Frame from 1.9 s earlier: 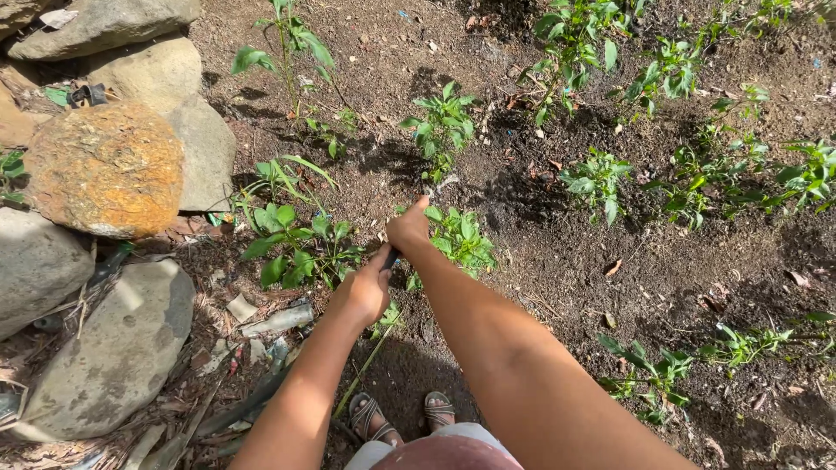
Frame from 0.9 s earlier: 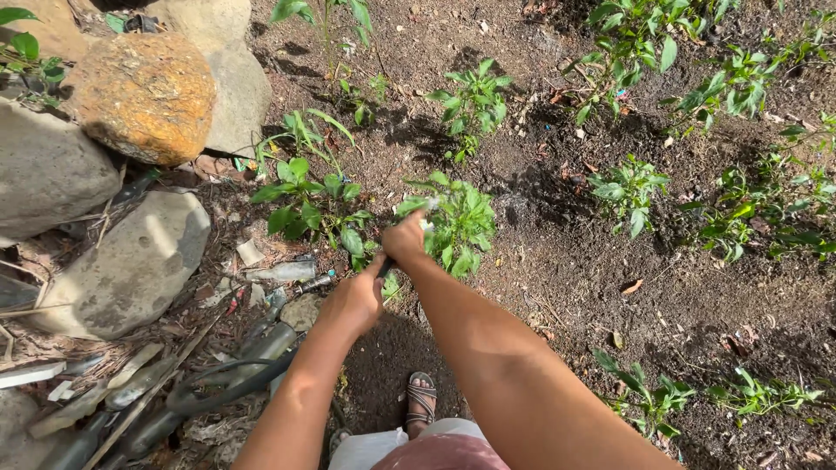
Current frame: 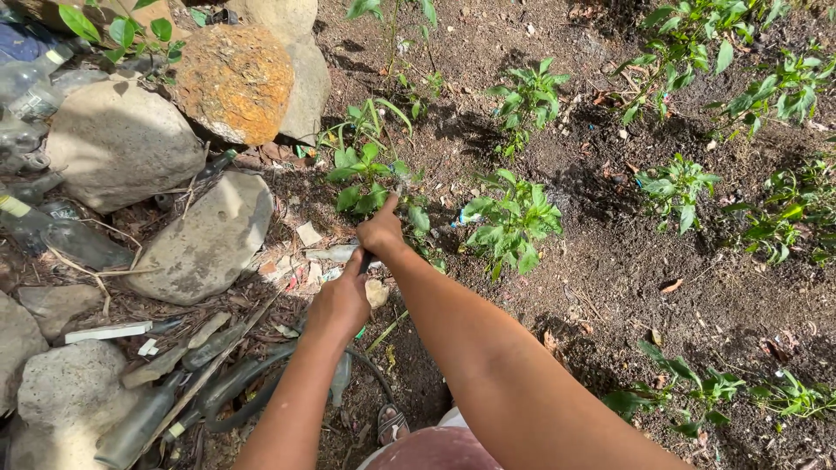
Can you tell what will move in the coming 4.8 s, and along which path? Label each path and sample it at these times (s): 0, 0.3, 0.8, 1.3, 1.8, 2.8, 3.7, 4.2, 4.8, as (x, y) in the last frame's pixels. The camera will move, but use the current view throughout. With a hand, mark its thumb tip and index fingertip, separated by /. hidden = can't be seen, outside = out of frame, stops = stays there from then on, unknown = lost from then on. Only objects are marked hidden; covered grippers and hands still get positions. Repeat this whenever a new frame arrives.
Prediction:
black garden hose: (366, 261) (373, 264) (416, 270) (491, 297) (596, 343) (708, 426) (608, 314) (657, 317) (823, 399)
left hand: (361, 277)/(357, 249) (369, 281)/(364, 253) (410, 286)/(412, 260) (492, 312)/(499, 284) (606, 351)/(610, 334) (733, 445)/(741, 425) (616, 327)/(616, 301) (665, 328)/(663, 306) outside
right hand: (368, 232)/(400, 195) (377, 232)/(407, 197) (421, 236)/(461, 210) (505, 264)/(549, 253) (605, 310)/(655, 318) (720, 405)/(766, 418) (618, 285)/(662, 275) (669, 290)/(711, 280) (820, 362)/outside

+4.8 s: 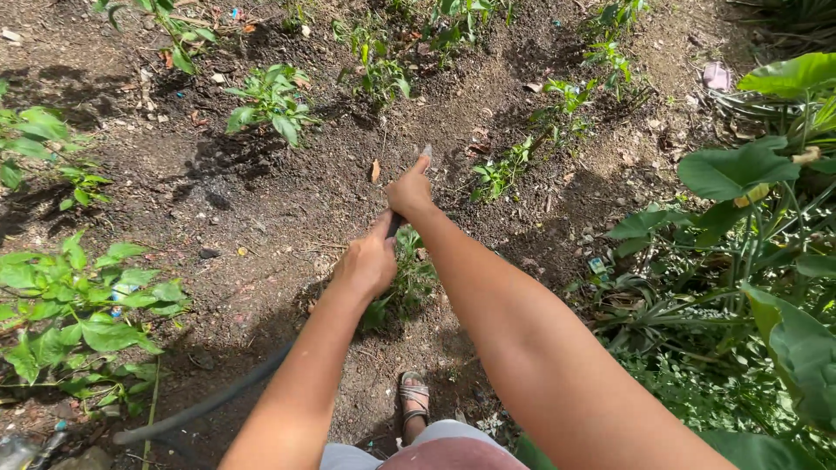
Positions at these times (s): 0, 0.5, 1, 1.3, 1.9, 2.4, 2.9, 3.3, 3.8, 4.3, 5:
black garden hose: (395, 225) (446, 196) (495, 169) (527, 154) (535, 128) (544, 131) (540, 123) (551, 115) (558, 115) (562, 125) (569, 122)
left hand: (388, 240)/(385, 209) (451, 199)/(442, 159) (511, 177)/(502, 143) (541, 161)/(533, 129) (550, 129)/(534, 112) (557, 130)/(537, 116) (548, 123)/(526, 108) (555, 119)/(533, 104) (561, 122)/(545, 100) (570, 126)/(550, 106) (578, 125)/(559, 105)
right hand: (391, 188)/(429, 158) (444, 166)/(481, 137) (501, 147)/(531, 127) (534, 136)/(561, 118) (542, 123)/(563, 105) (555, 121)/(576, 106) (549, 110)/(566, 95) (558, 105)/(582, 88) (563, 100)/(584, 88) (571, 107)/(585, 93) (580, 101)/(593, 86)

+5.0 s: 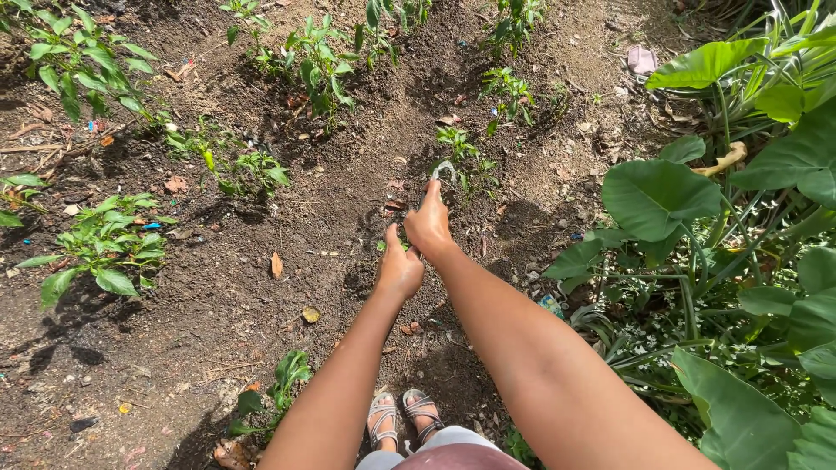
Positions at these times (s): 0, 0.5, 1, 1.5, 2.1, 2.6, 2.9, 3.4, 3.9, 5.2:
black garden hose: (405, 240) (399, 225) (360, 234) (248, 269) (182, 321) (162, 335) (171, 306) (213, 227) (236, 184) (234, 161)
left hand: (411, 248)/(389, 222) (407, 240)/(387, 213) (360, 248)/(350, 214) (243, 298)/(228, 262) (150, 367)/(157, 327) (137, 383)/(114, 335) (141, 367)/(127, 318) (209, 274)/(184, 235) (239, 223)/(219, 193) (212, 171)/(252, 194)
right hand: (414, 213)/(427, 189) (406, 210)/(418, 179) (359, 195)/(366, 162) (234, 235)/(239, 198) (183, 236)/(195, 194) (165, 258)/(177, 202) (177, 246)/(178, 190) (197, 170)/(207, 122) (212, 138)/(211, 104) (211, 118)/(207, 86)

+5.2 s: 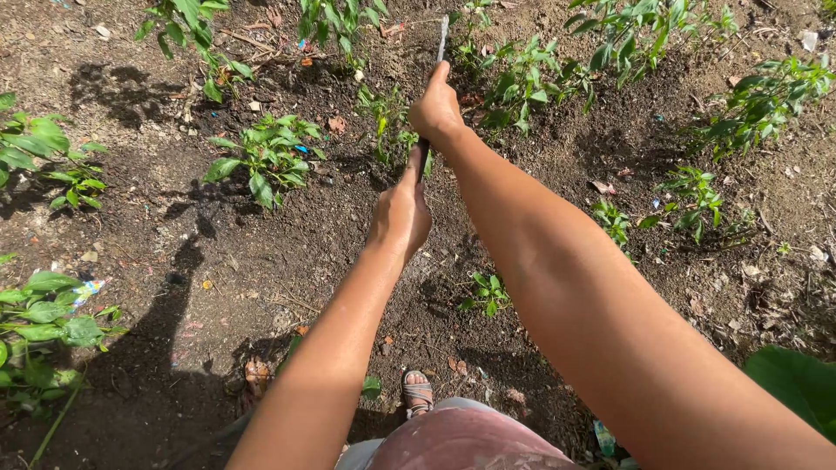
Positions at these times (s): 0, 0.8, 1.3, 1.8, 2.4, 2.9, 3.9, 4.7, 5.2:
black garden hose: (422, 157) (412, 146) (404, 134) (397, 114) (392, 94) (380, 94) (374, 96) (367, 84) (340, 94)
left hand: (404, 163)/(419, 195) (393, 167)/(402, 148) (381, 149)/(401, 150) (372, 137)/(386, 125) (361, 134)/(368, 91) (351, 134)/(360, 95) (351, 142)/(354, 91) (348, 135)/(345, 83) (323, 139)/(320, 90)
right hand: (424, 107)/(438, 76) (416, 96)/(435, 58) (408, 87)/(426, 56) (407, 77)/(411, 76) (399, 48)/(405, 62) (389, 49)/(397, 61) (385, 37)/(392, 21) (380, 19)/outside (350, 34)/outside

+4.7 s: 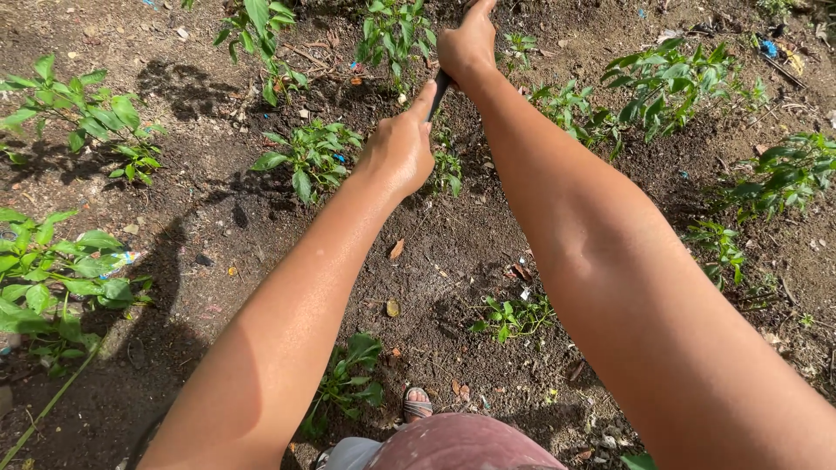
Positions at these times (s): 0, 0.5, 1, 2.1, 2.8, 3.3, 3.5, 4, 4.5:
black garden hose: (439, 91) (413, 98) (375, 98) (85, 330) (172, 348) (240, 357) (263, 375) (283, 395) (64, 455)
left hand: (424, 127)/(427, 84) (400, 129)/(403, 89) (358, 137)/(356, 93) (148, 220)/(158, 172) (247, 309)/(276, 270) (342, 333)/(363, 301) (366, 364)/(388, 334) (383, 390)/(405, 362) (158, 457)/(194, 429)
right hand: (454, 41)/(481, 2) (426, 51)/(445, 22) (383, 54)/(401, 29) (200, 135)/(253, 93) (319, 234)/(370, 208) (391, 266)/(436, 255) (416, 295)/(470, 293) (426, 342)/(461, 333) (234, 399)/(269, 387)

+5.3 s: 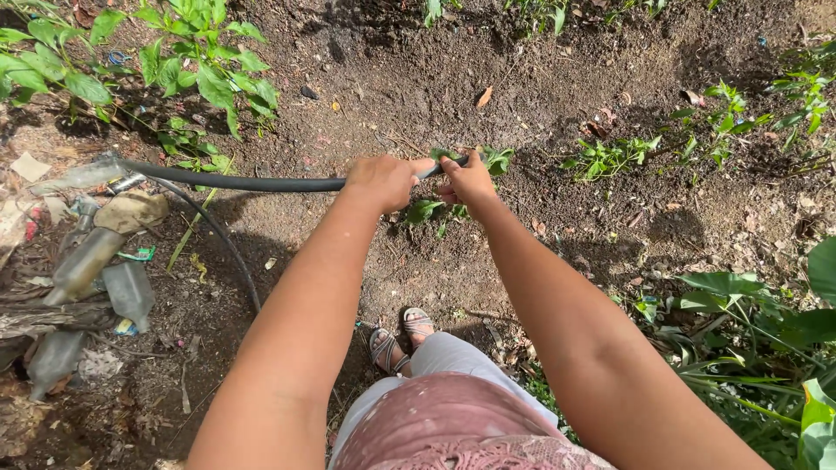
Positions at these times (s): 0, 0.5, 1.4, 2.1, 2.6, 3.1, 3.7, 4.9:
black garden hose: (320, 184) (330, 176) (192, 193) (24, 217) outside outside outside outside
left hand: (412, 182)/(409, 177) (420, 171)/(416, 166) (278, 156)/(294, 125) (53, 127)/(54, 89) outside outside outside outside
right hand: (444, 159)/(462, 156) (450, 142)/(462, 150) (314, 116)/(346, 94) (98, 77)/(132, 55) outside outside outside outside

